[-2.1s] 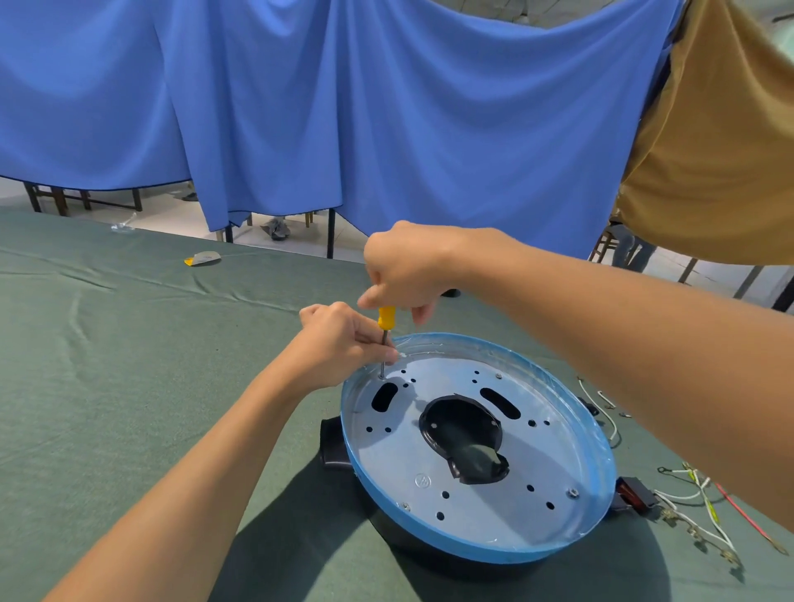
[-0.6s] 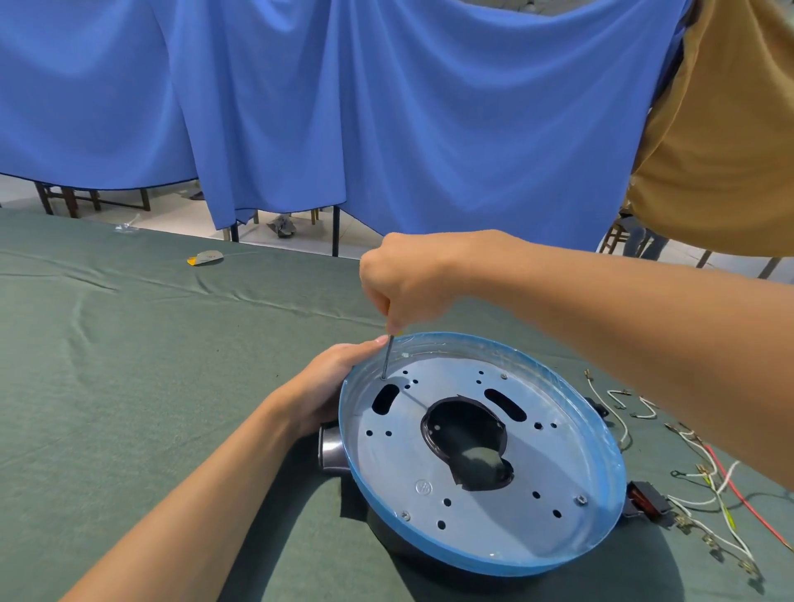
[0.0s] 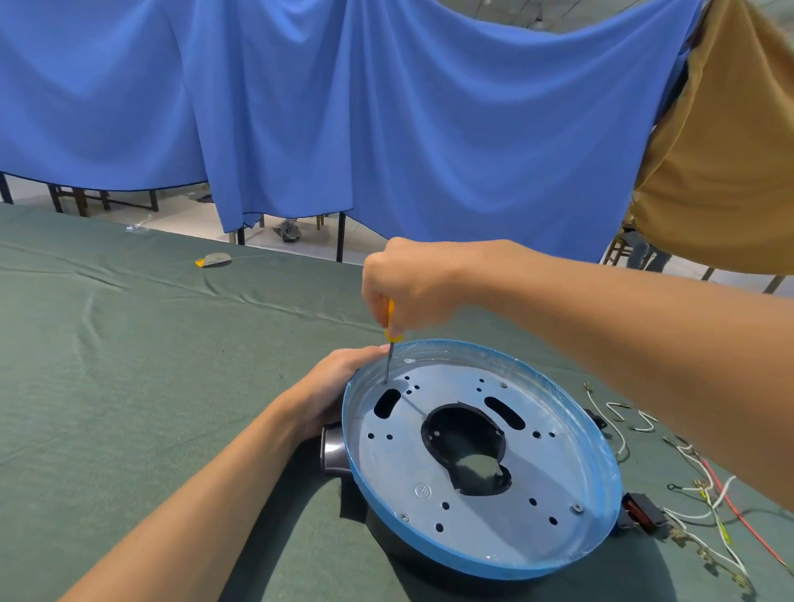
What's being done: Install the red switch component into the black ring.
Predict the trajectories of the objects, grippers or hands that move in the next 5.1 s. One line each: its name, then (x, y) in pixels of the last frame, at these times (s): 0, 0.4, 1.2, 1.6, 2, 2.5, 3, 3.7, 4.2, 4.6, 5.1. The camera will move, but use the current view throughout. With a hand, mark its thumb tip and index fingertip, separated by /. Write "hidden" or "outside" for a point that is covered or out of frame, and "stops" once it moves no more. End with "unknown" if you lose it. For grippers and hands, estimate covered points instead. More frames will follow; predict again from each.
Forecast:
yellow-handled screwdriver: (393, 334) (395, 339) (395, 334) (387, 335) (400, 335) (396, 336) (392, 337) (394, 334) (411, 335) (527, 348) (534, 351)
left hand: (396, 347)/(411, 370) (396, 350)/(409, 373) (398, 347)/(410, 370) (396, 349)/(408, 372) (398, 350)/(409, 371) (394, 352)/(407, 372) (392, 353)/(405, 372) (392, 353)/(404, 372) (387, 375)/(386, 391) (395, 382)/(386, 384) (394, 387)/(394, 392)
right hand: (390, 323)/(391, 323) (372, 321)/(405, 325) (380, 315)/(396, 319) (395, 302)/(401, 305) (391, 325)/(417, 331) (389, 315)/(409, 326) (383, 321)/(401, 327) (375, 329)/(398, 323) (391, 310)/(421, 325) (532, 330)/(530, 340) (543, 335)/(537, 340)

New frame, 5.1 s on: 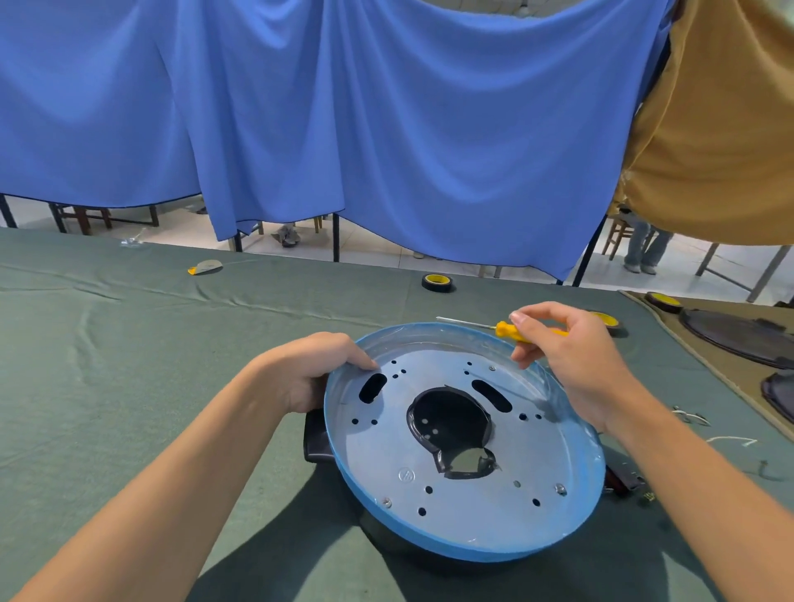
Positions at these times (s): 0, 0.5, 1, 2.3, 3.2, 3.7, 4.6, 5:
yellow-handled screwdriver: (504, 330) (572, 253) (558, 333) (499, 425) (509, 452) (509, 452) (509, 452) hidden
black ring with blue pan housing: (462, 439) (432, 318) (399, 275) (381, 353) (389, 380) (385, 379) (362, 382) (370, 378)
red and black rocker switch: hidden (538, 422) (538, 422) hidden (531, 419) (527, 413) (478, 352) (483, 351)
left hand: (373, 374)/(374, 379) (358, 250)/(401, 230) (350, 311)/(389, 242) (414, 393)/(407, 351) (443, 401)/(418, 386) (471, 377)/(415, 381) (340, 323)/(302, 308) (332, 320)/(297, 319)
right hand: (511, 313)/(507, 319) (581, 248)/(566, 257) (555, 330)/(562, 342) (484, 411)/(499, 416) (534, 417)/(517, 404) (518, 411)/(509, 387) (487, 349)/(491, 327) (489, 347)/(501, 329)

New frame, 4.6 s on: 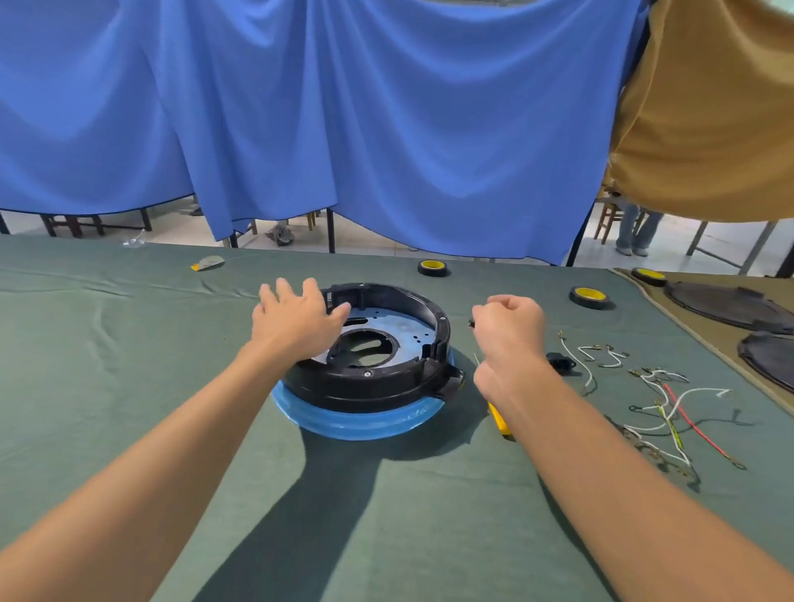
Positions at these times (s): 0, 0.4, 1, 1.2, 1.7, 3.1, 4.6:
black ring with blue pan housing: (367, 359) (374, 354) (379, 349) (377, 354) (386, 342) (386, 350) (372, 353)
red and black rocker switch: (473, 323) (477, 322) (485, 320) (476, 329) (468, 321) (437, 354) (398, 366)
left hand: (344, 304)/(307, 292) (336, 302)/(303, 303) (304, 287)/(283, 313) (328, 286)/(316, 287) (338, 295)/(349, 298) (426, 364)/(417, 355) (389, 347)/(381, 347)
right hand: (481, 318)/(484, 299) (483, 317)/(493, 300) (468, 322)/(480, 305) (464, 322)/(475, 312) (452, 316)/(467, 301) (434, 348)/(431, 336) (388, 372)/(403, 359)

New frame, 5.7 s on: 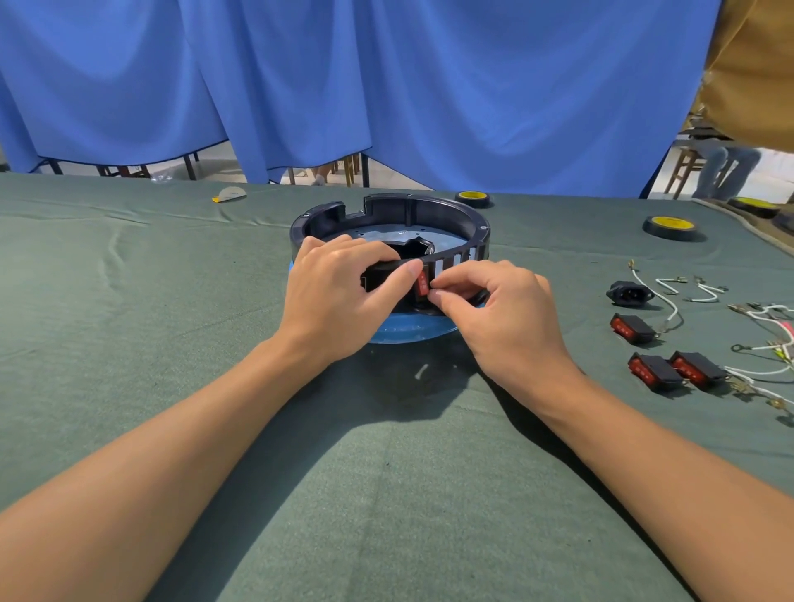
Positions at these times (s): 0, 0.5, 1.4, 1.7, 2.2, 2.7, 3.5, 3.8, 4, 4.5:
red and black rocker switch: (633, 329) (633, 329) (633, 329) (633, 329) (581, 308) (517, 283) (434, 278) (431, 288) (433, 289) (435, 279)
left hand: (419, 251)/(406, 260) (413, 250)/(404, 269) (414, 262)/(385, 279) (409, 254)/(386, 274) (429, 276)/(419, 251) (431, 273)/(424, 251) (399, 241)/(391, 287) (403, 242)/(401, 281) (402, 244)/(399, 282) (429, 257)/(429, 255)
right hand: (433, 288)/(426, 280) (426, 282)/(423, 277) (420, 289)/(415, 291) (453, 292)/(434, 283) (625, 315)/(633, 317) (502, 297)/(500, 254) (437, 285)/(428, 253) (439, 295)/(429, 263) (437, 298)/(428, 266) (442, 279)/(432, 258)

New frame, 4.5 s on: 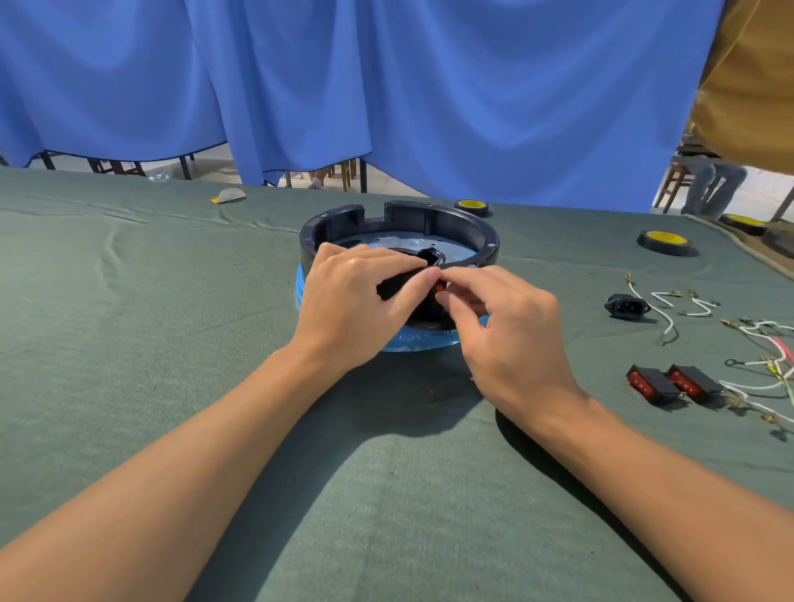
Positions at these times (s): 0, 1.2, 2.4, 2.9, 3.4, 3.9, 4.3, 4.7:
red and black rocker switch: (653, 384) (653, 384) (663, 401) (602, 384) (548, 299) (466, 293) stops
left hand: (435, 266)/(434, 263) (431, 264)/(433, 256) (451, 274)/(430, 274) (449, 278)/(434, 270) (424, 265)/(428, 267) (435, 250)/(429, 272) (469, 260)/(449, 256) (477, 270)/(445, 260)
right hand: (447, 288)/(437, 267) (437, 287)/(443, 282) (603, 390)/(588, 350) (576, 354)/(550, 338) (523, 308)/(508, 276) (444, 303)/(461, 281) (438, 296)/(460, 282) (463, 296)/(454, 280)

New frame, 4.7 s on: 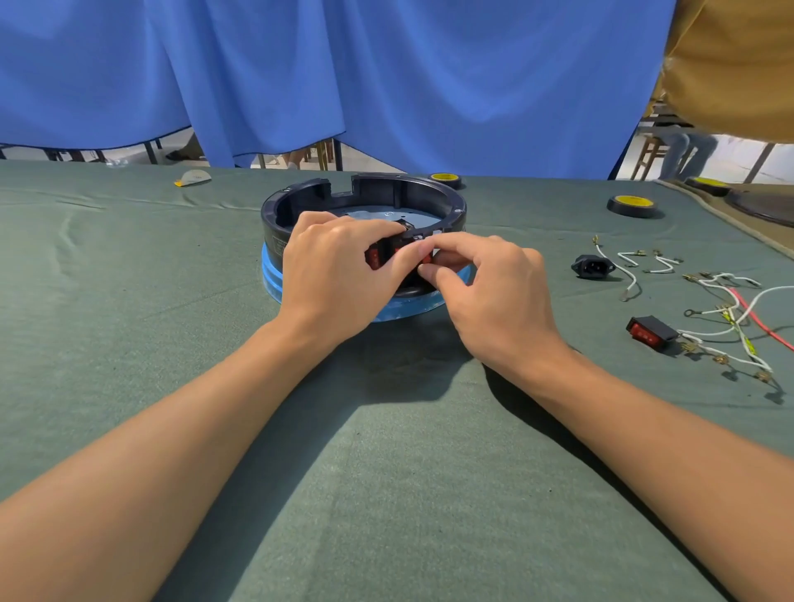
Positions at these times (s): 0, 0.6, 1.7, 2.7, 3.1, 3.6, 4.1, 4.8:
red and black rocker switch: (427, 258) (425, 260) (433, 243) (427, 242) (426, 230) (478, 228) (456, 238) (445, 242)
left hand: (437, 231)/(409, 225) (427, 226)/(408, 219) (407, 252)/(407, 197) (404, 234)/(404, 222) (410, 236)/(403, 227) (315, 191)/(330, 205) (375, 218)/(373, 243) (395, 222)/(401, 217)
right hand: (428, 260)/(418, 244) (435, 268)/(423, 247) (442, 237)/(452, 229) (446, 240)/(445, 236) (438, 240)/(428, 231) (476, 224)/(480, 244) (449, 235)/(456, 253) (437, 238)/(448, 258)

